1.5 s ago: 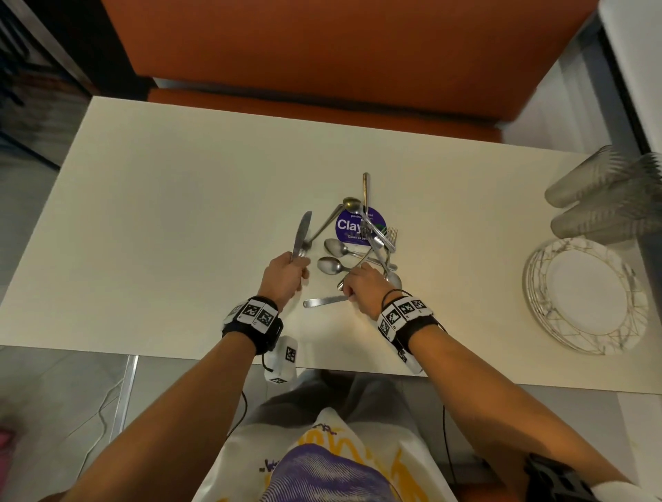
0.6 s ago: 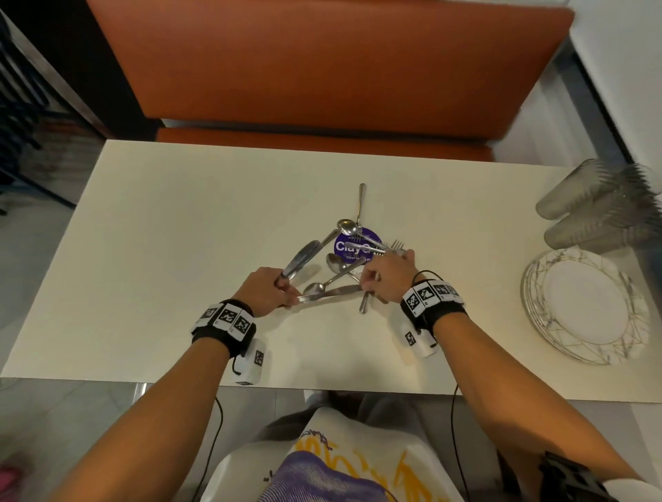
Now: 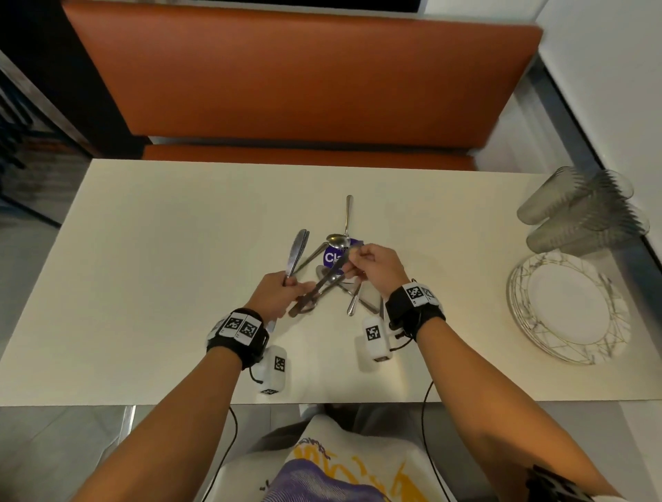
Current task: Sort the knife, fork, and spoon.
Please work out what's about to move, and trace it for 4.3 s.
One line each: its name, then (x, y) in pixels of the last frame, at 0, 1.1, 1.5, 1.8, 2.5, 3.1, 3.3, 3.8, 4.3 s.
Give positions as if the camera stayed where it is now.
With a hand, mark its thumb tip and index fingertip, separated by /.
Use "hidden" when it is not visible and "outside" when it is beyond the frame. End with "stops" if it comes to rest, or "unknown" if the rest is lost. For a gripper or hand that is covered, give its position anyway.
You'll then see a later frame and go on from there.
silver table knives: (293, 264) (329, 173) (320, 92) (306, 103) (324, 152) (353, 130) (357, 123) (365, 142) (366, 151)
silver table knife: (320, 287) (323, 248) hidden hidden hidden hidden hidden hidden hidden
silver spoon: (341, 243) (341, 243) (341, 243) (341, 243) (383, 255) hidden hidden hidden hidden
silver fork: (348, 219) (348, 219) (348, 219) (347, 199) (384, 235) (407, 257) stops
left hand: (314, 283)/(300, 296) (324, 241)/(332, 253) (310, 233)/(310, 240) (319, 238)/(299, 247) (310, 263)/(305, 260) (327, 240)/(321, 254) (334, 238)/(326, 247) (332, 235)/(333, 235) (330, 236)/(332, 237)
right hand: (353, 257)/(351, 259) (337, 216)/(342, 217) (354, 199)/(343, 192) (333, 237)/(329, 215) (374, 262)/(376, 249) (349, 218)/(346, 214) (356, 217)/(352, 220) (374, 231)/(371, 234) (373, 245)/(372, 242)

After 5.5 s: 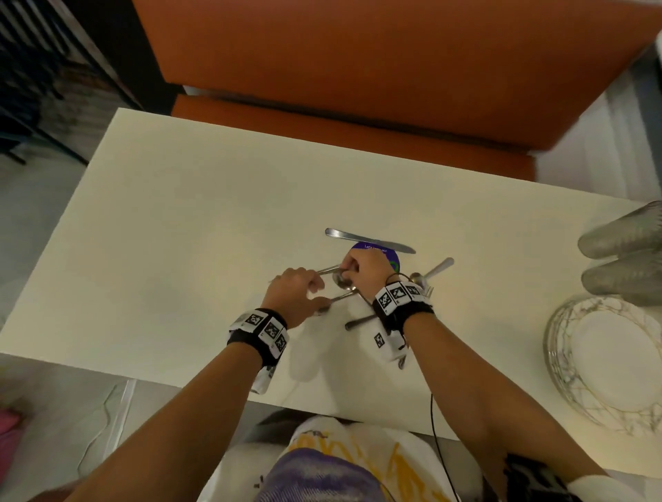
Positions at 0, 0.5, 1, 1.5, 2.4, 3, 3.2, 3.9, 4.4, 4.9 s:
silver spoon: (346, 283) (366, 269) (320, 245) (272, 293) (318, 291) (352, 284) (363, 283) (378, 265) (393, 259) (391, 279)
silver spoon: (339, 297) (339, 297) (339, 297) (321, 307) (320, 283) hidden hidden hidden hidden hidden
silver spoon: (418, 279) (418, 279) (418, 279) (418, 279) (418, 279) (417, 285) (416, 287) (446, 277) (409, 262) (396, 278)
left hand: (328, 298)/(322, 289) (311, 309)/(315, 306) (313, 252)/(326, 258) (271, 294)/(286, 294) (316, 287)/(329, 287) (344, 295)/(356, 302) (356, 288)/(368, 298) (373, 270)/(383, 282) (390, 269)/(400, 279) (391, 277)/(402, 290)
right hand: (347, 274)/(344, 272) (369, 242)/(369, 238) (326, 235)/(330, 232) (313, 305)/(311, 287) (332, 265)/(337, 257) (384, 263)/(387, 259) (412, 286)/(420, 278) (454, 268)/(448, 269) (419, 257)/(414, 254) (418, 248)/(411, 249)

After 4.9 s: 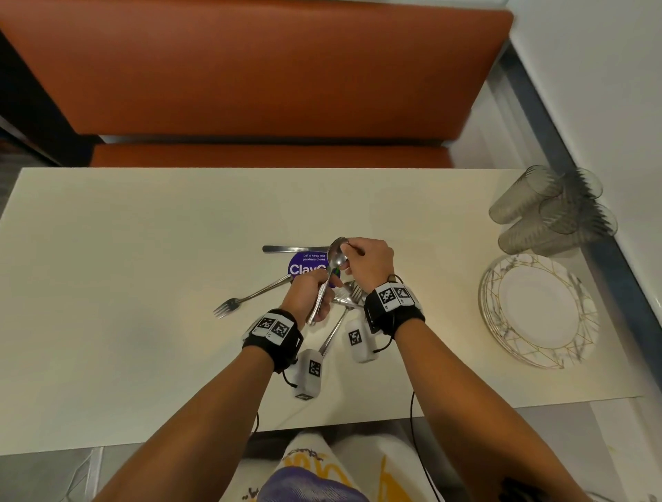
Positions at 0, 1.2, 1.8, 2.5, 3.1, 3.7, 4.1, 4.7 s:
silver spoon: (327, 279) (345, 285) (361, 275) (362, 285) (321, 254) (314, 262) stops
silver spoon: (346, 303) (381, 308) (371, 286) (368, 285) hidden hidden hidden hidden
left hand: (327, 277)/(339, 288) (338, 292)/(343, 306) (354, 280)/(364, 296) (357, 283)/(373, 296) (297, 264)/(300, 258) (290, 268)/(292, 264) stops
right hand: (346, 246)/(341, 248) (400, 309)/(393, 305) (389, 260)/(393, 253) (385, 257)/(384, 245) (356, 242)/(350, 241) (352, 256)/(348, 258) stops

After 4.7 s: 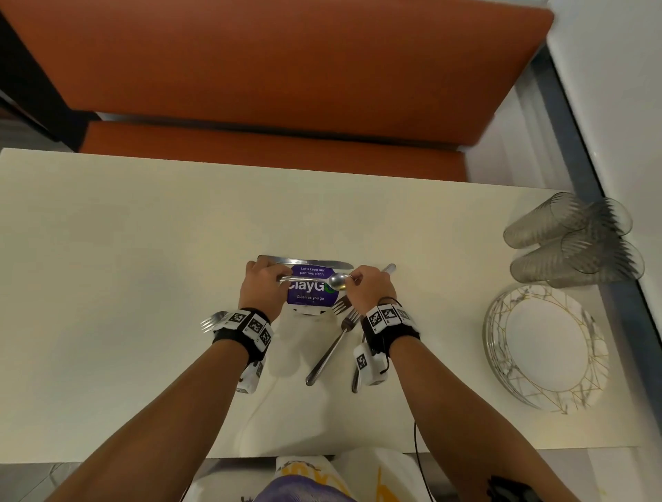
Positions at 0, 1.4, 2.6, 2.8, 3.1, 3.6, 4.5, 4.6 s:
silver fork: (216, 320) (238, 365) (289, 313) (295, 317) (297, 314) (322, 329) (322, 302) (324, 298)
silver fork: (334, 346) (334, 346) (334, 346) (334, 346) (329, 352) (326, 306) hidden hidden
silver fork: (344, 302) (344, 302) (344, 302) (344, 302) (344, 302) (352, 298) (363, 292) (362, 294)
left hand: (288, 282)/(287, 274) (233, 347)/(248, 327) (289, 293)/(303, 295) (291, 303)/(309, 304) (292, 302)/(310, 303) (319, 305)/(337, 311) (311, 305)/(321, 318) (312, 303)/(322, 314)
right hand: (352, 276)/(350, 280) (262, 357)/(270, 332) (365, 317)/(363, 307) (359, 319)/(361, 308) (353, 320)/(356, 316) (343, 286)/(347, 278) (391, 284)/(375, 275) (385, 288)/(376, 282)

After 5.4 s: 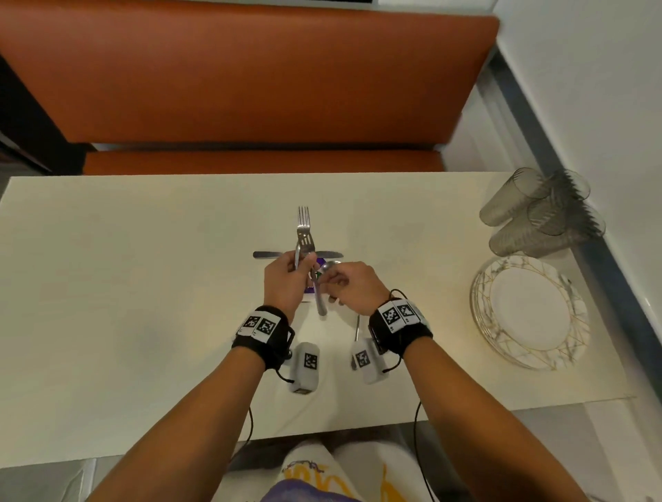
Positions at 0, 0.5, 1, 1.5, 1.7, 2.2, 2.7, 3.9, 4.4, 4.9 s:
silver fork: (300, 248) (290, 274) (307, 291) (322, 284) (318, 290) (311, 288) (316, 287) (307, 284) stops
silver fork: (313, 272) (312, 294) (311, 291) hidden hidden hidden hidden hidden hidden hidden
silver fork: (357, 326) (357, 326) (357, 326) (357, 326) (357, 326) (345, 334) (318, 285) hidden hidden hidden
left hand: (312, 255)/(314, 264) (290, 281)/(306, 285) (308, 288)/(321, 299) (317, 290)/(328, 304) (310, 295)/(321, 308) (304, 294)/(315, 303) (310, 293)/(324, 300) (283, 289)/(287, 282) (282, 291)/(288, 284) (295, 288)/(295, 277)
right hand: (324, 287)/(323, 281) (322, 253)/(328, 255) (325, 254)/(335, 247) (336, 251)/(340, 250) (365, 273)/(366, 267) (351, 305)/(354, 296) (330, 271)/(341, 266) (331, 290)/(334, 283) (339, 283)/(341, 279) (356, 282)/(359, 280)

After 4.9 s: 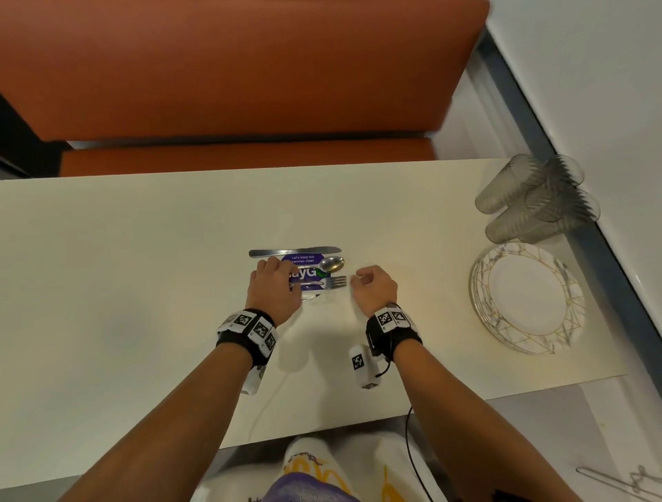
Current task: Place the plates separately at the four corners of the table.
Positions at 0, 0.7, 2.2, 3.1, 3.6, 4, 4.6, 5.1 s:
silver fork: (308, 284) (338, 283) stops
stack of marble-patterned plates: (528, 297) (528, 297) (359, 261) (258, 245) (286, 246) (321, 258) (292, 311) (255, 337)
marble-patterned plate: hidden hidden hidden hidden hidden hidden (402, 277) (420, 330)
left hand: (295, 286)/(294, 275) (479, 265)/(488, 265) (289, 243)/(291, 250) (189, 260)/(196, 264) (221, 260)/(226, 259) (251, 261)/(257, 265) (221, 305)/(221, 307) (180, 339)/(190, 338)
right hand: (356, 277)/(358, 275) (547, 292)/(540, 285) (409, 242)/(421, 229) (434, 231)/(443, 228) (422, 227)/(435, 223) (359, 223)/(370, 207) (451, 282)/(457, 275) (462, 352)/(477, 350)

